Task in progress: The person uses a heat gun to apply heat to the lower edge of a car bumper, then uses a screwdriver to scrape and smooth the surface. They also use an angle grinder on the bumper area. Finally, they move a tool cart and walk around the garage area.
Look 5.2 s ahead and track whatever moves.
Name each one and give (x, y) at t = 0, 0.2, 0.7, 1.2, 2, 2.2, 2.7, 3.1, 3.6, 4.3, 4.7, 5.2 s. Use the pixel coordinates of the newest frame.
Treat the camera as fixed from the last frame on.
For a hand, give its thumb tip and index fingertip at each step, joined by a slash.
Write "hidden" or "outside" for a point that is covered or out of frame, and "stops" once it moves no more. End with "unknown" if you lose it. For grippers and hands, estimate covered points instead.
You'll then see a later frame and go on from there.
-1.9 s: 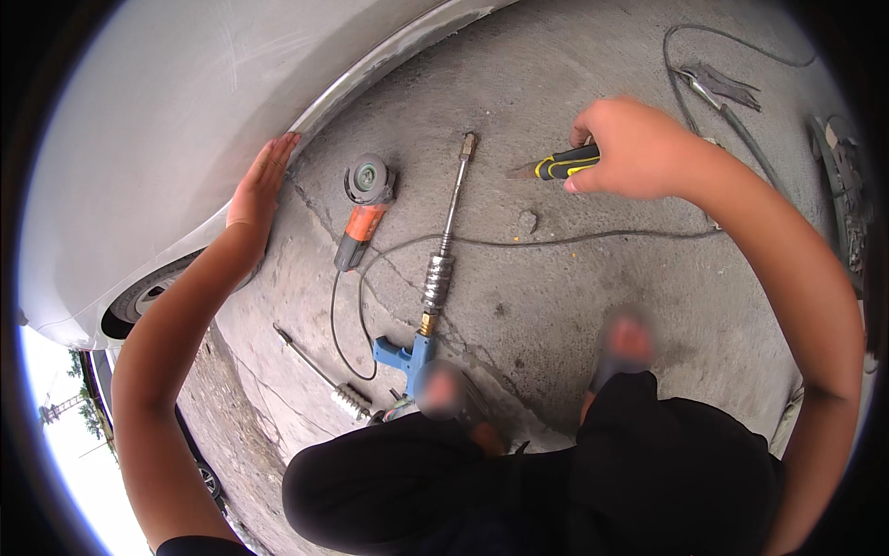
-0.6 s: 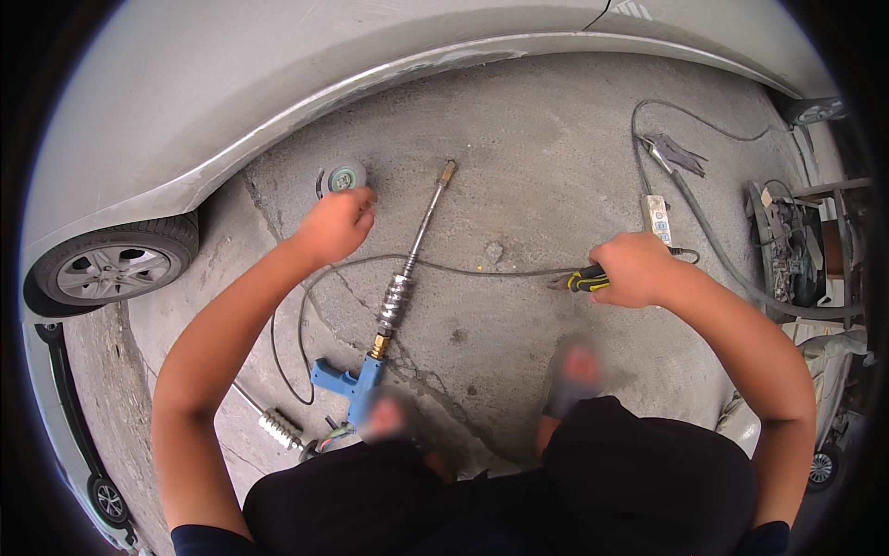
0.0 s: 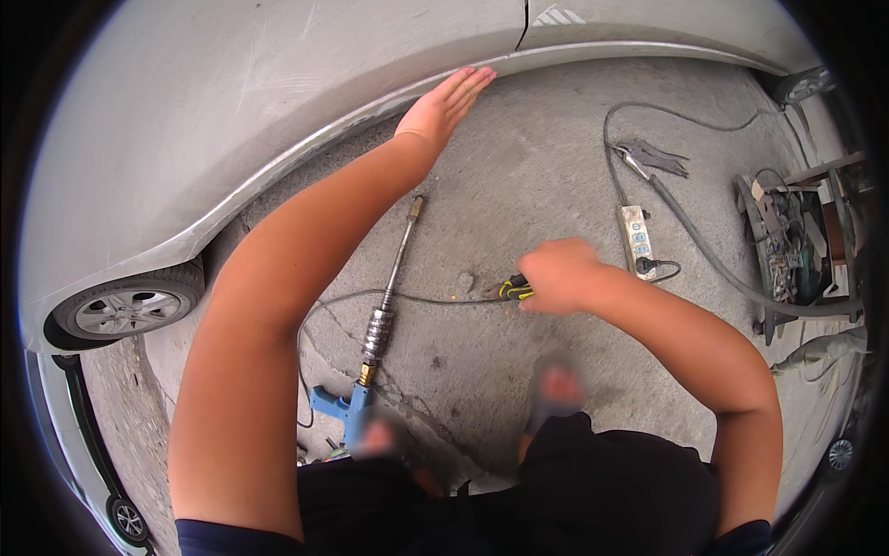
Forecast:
yellow and black pliers: (514, 288) (516, 288) (497, 295) (511, 293) (531, 309) (530, 301) (382, 182) (349, 152) (352, 149) (407, 158) (376, 144) (415, 111)
left hand: (446, 125)/(478, 87) (432, 117)/(470, 86) (492, 111)/(527, 77) (351, 161)/(382, 127) (242, 243)/(245, 208) (213, 283)/(205, 251) (236, 329)/(234, 331) (281, 329)/(275, 333) (382, 379)/(368, 389) (385, 404)/(364, 415) (362, 432)/(354, 437) (365, 425)/(357, 435)
right hand: (531, 305)/(543, 286) (531, 306)/(544, 285) (516, 309)/(526, 290) (527, 310)/(537, 288) (543, 327)/(555, 299) (542, 322)/(555, 291) (388, 186)/(412, 160) (357, 158)/(384, 140) (359, 149)/(388, 125) (415, 152)/(440, 115) (381, 144)/(398, 103) (432, 124)/(461, 91)

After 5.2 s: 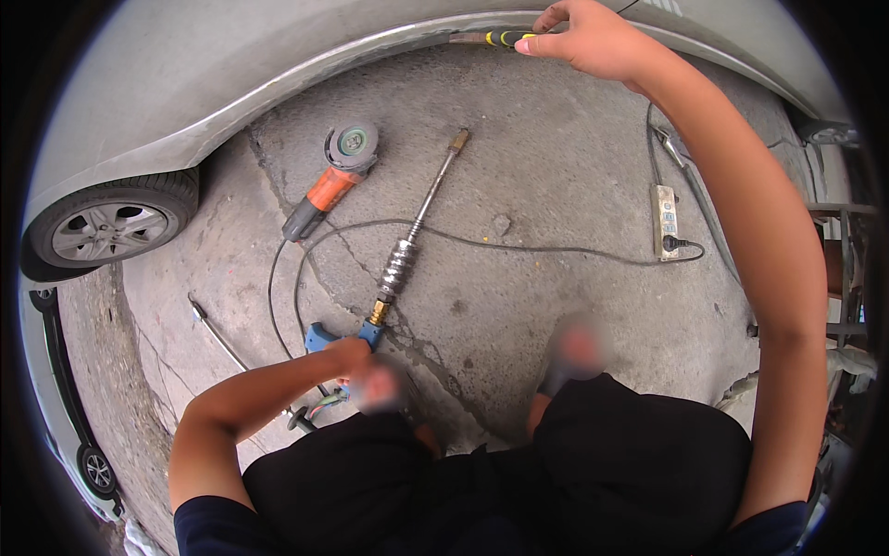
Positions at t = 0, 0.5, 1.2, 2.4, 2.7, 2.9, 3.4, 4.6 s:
yellow and black pliers: (507, 39) (525, 48) (424, 70) (430, 53) (399, 65) (395, 69) (386, 88) (380, 71)
left hand: (363, 372)/(353, 382) (375, 364)/(355, 383) stops
right hand: (529, 53)/(553, 35) (535, 66)/(555, 37) (443, 79)/(469, 40) (452, 71)/(440, 24) (437, 76)/(425, 37) (430, 85)/(425, 46) (425, 104)/(428, 59) (419, 97)/(408, 45)

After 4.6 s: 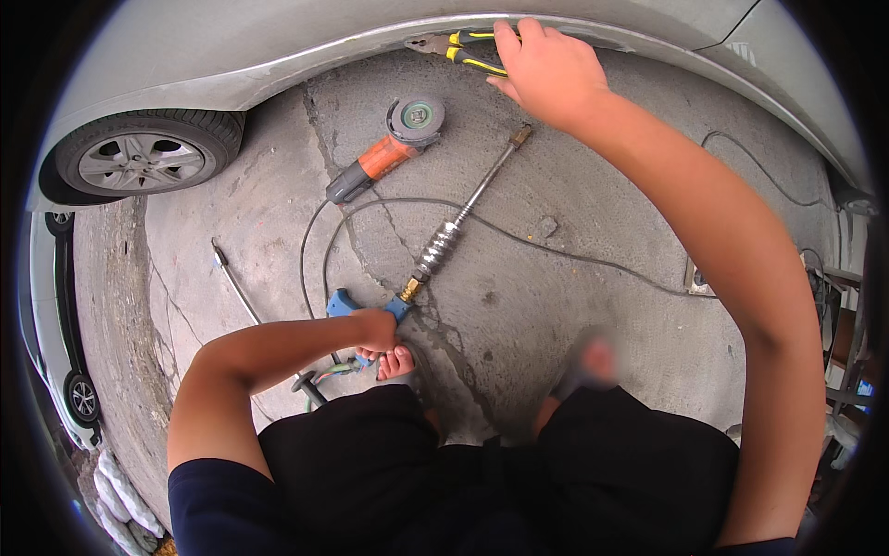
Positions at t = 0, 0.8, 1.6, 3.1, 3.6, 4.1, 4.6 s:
yellow and black pliers: (465, 50) (425, 58) (474, 85) (431, 202) (407, 156) (364, 91) (356, 86)
left hand: (397, 341)/(374, 356) (400, 339)/(382, 356) (398, 338)/(379, 356) (386, 364)/(378, 366) stops
right hand: (499, 85)/(499, 32) (462, 80)/(456, 32) (510, 112)/(505, 59) (414, 216)/(406, 225) (392, 168)/(374, 169) (327, 101)/(356, 71) (325, 106)/(340, 91)

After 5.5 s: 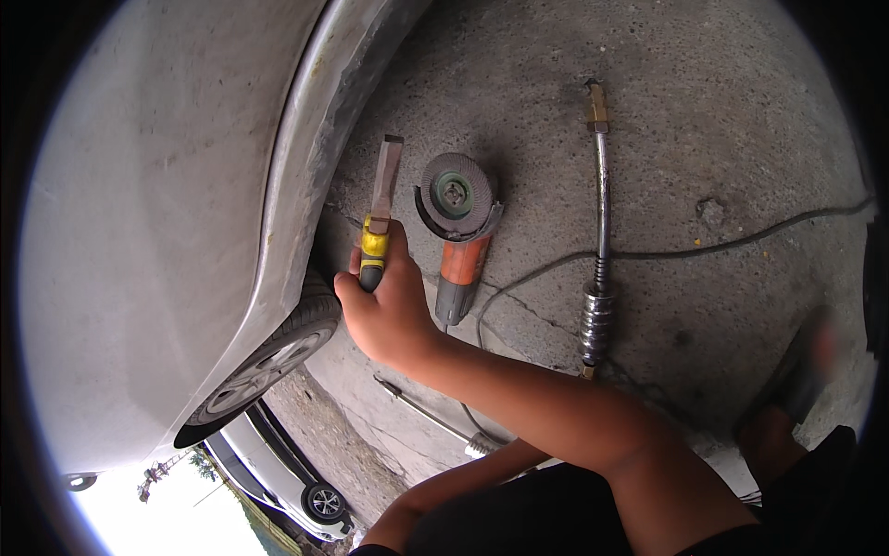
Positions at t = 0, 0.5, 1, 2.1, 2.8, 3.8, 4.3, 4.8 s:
yellow and black pliers: (375, 234) (380, 237) (377, 230) (436, 185) (387, 90) (425, 46) (461, 43) (546, 21)
left hand: (597, 437)/(593, 435) (600, 435)/(597, 433) (607, 432)/(605, 428) (592, 429)/(590, 422) (604, 425)/(601, 415) (599, 425)/(598, 411) (592, 409)/(575, 423) (598, 410)/(572, 423)
right hand: (346, 274)/(359, 234) (342, 276)/(355, 237) (346, 267)/(358, 232) (386, 250)/(414, 209) (325, 155)/(382, 138) (369, 102)/(421, 84) (403, 89)/(445, 78) (445, 42)/(484, 34)

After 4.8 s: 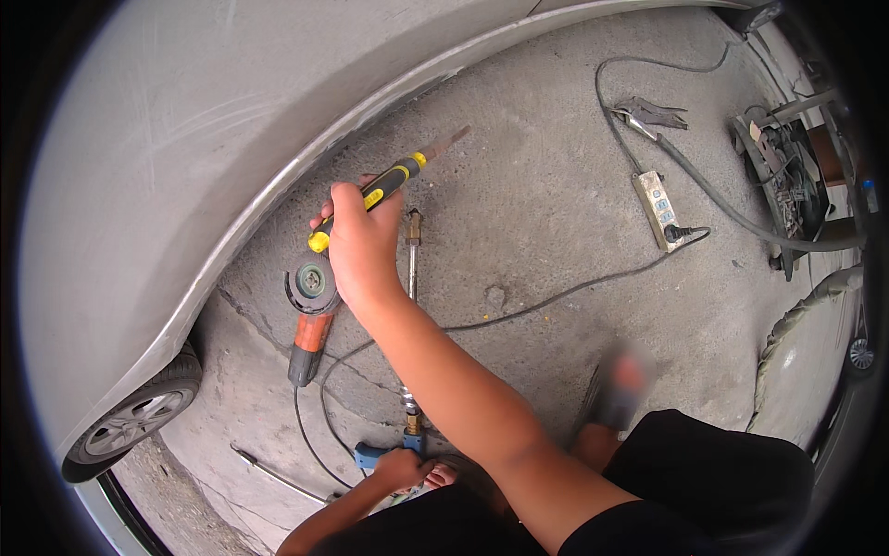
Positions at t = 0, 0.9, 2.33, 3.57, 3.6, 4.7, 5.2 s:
yellow and black pliers: (389, 181) (309, 239) (225, 346) (272, 227) (273, 223) (361, 450) (461, 322)
left hand: (434, 463)/(414, 478) (438, 455)/(425, 465) (443, 455)/(437, 470) (443, 460)/(431, 460) (444, 459)/(431, 460) (438, 451)/(428, 462) (436, 452)/(427, 470)
right hand: (334, 187)/(355, 182) (284, 215)/(290, 224) (214, 332)/(226, 337) (238, 213)/(249, 209) (240, 211)/(253, 207) (397, 472)/(369, 440) (478, 357)/(474, 354)

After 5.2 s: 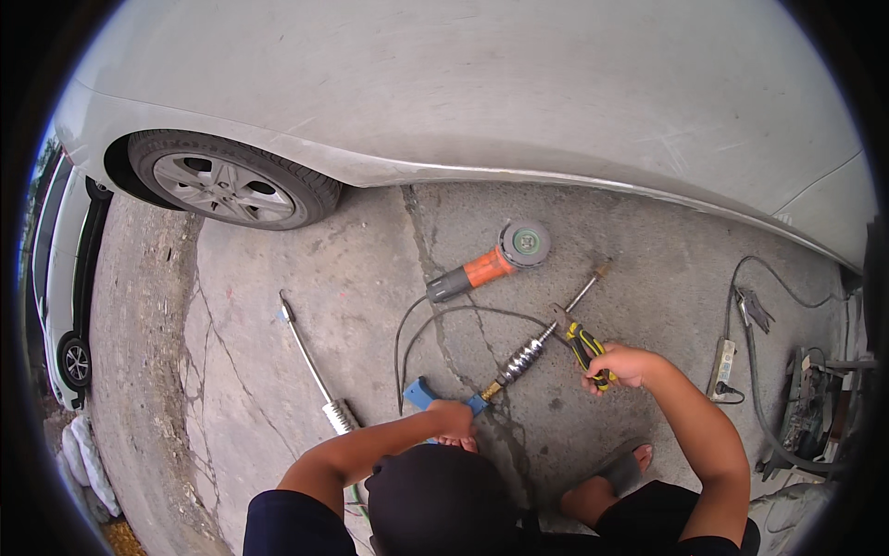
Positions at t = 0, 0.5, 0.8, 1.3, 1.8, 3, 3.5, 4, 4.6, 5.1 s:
yellow and black pliers: (583, 345) (699, 392) (626, 405) (642, 392) stops
chrome slide hammer with brass tip: (551, 328) (551, 328) (551, 328) (551, 328) (551, 328) (588, 359) (719, 362) hidden hidden hidden
left hand: (472, 428)/(451, 438) (470, 428)/(444, 435) (464, 429)/(436, 438) (471, 430)/(445, 433) (440, 430)/(430, 421) (580, 383)/(572, 384) (680, 418)/(720, 368) (534, 354)/(531, 321) (478, 365)/(476, 353) (332, 389)/(327, 386)
right hand: (587, 372)/(581, 370) (693, 404)/(688, 418) (624, 413)/(612, 420) (652, 416)/(661, 417) (555, 386)/(553, 365) (577, 428)/(580, 412) (712, 362)/(704, 362) unknown

